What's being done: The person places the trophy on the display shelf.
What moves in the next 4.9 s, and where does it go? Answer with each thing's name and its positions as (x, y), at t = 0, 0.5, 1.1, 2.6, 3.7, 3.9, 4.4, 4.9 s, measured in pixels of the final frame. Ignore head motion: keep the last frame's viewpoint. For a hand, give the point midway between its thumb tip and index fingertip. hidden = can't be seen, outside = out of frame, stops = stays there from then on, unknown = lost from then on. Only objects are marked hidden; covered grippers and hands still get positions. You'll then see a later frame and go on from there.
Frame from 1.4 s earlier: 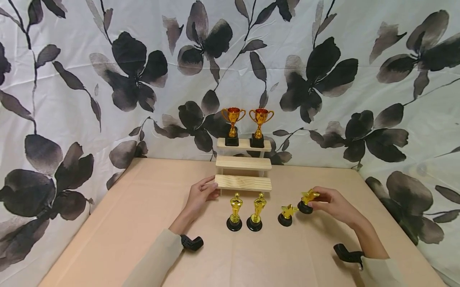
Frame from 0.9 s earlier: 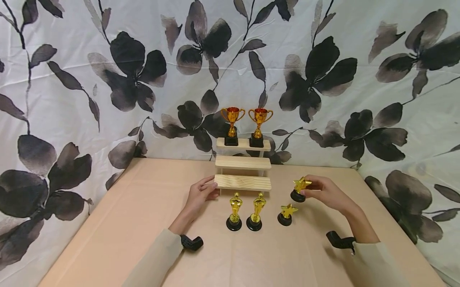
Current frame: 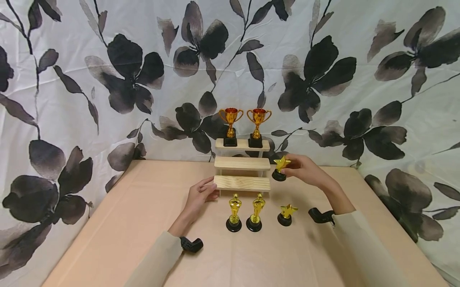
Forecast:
gold star trophy with black base: (280, 169) (268, 159) (261, 153) (257, 156) stops
right hand: (285, 169) (274, 159) (265, 153) (263, 154) (286, 164) (289, 172) (292, 197) (292, 210)

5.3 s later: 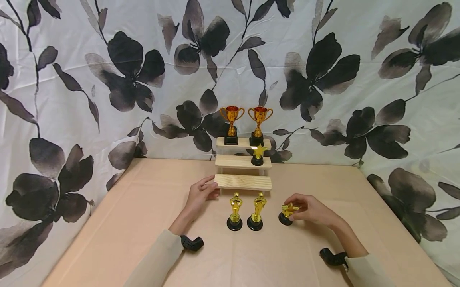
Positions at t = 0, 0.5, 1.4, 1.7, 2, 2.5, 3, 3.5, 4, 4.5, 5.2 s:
gold star trophy with black base: (287, 214) (287, 213) (288, 213) (287, 212) (288, 210) (287, 207) (286, 198) (275, 185) (258, 168) (243, 158) (233, 154)
right hand: (292, 212) (292, 212) (294, 213) (294, 213) (294, 211) (293, 209) (291, 200) (281, 186) (264, 170) (249, 160) (237, 152)

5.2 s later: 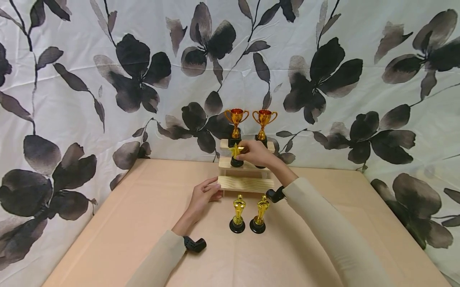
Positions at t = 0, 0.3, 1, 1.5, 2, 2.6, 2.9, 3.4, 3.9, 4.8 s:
right hand: (241, 154) (241, 154) (240, 157) (239, 154) (244, 148) (264, 149) (272, 164) (278, 191) (274, 205) (267, 218)

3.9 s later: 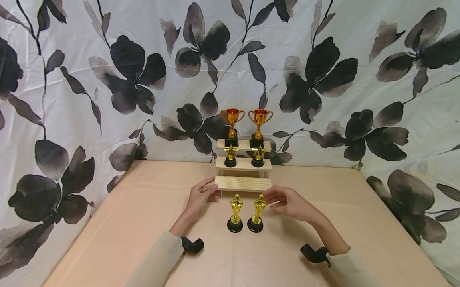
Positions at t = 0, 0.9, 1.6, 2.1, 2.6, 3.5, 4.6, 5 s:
gold figure statuette with black base: (257, 214) (257, 214) (257, 214) (257, 214) (258, 213) (260, 205) (262, 172) (262, 169)
right hand: (271, 204) (264, 217) (260, 222) (260, 223) (260, 223) (262, 215) (263, 182) (263, 178)

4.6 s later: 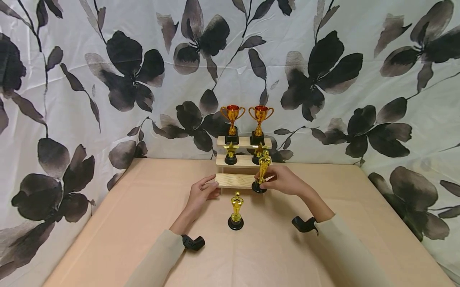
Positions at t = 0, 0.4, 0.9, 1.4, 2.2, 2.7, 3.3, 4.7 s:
right hand: (263, 183) (263, 179) (264, 177) (264, 178) (263, 178) (269, 175) (276, 186) (245, 210)

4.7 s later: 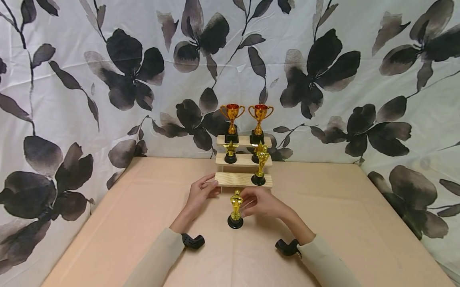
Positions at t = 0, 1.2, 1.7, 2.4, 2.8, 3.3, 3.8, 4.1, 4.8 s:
gold figure statuette with black base: (236, 210) (236, 210) (236, 210) (236, 209) (236, 207) (237, 202) (237, 187) (235, 183) (231, 169)
right hand: (245, 209) (236, 218) (238, 219) (237, 220) (238, 218) (238, 213) (239, 198) (237, 195) (233, 181)

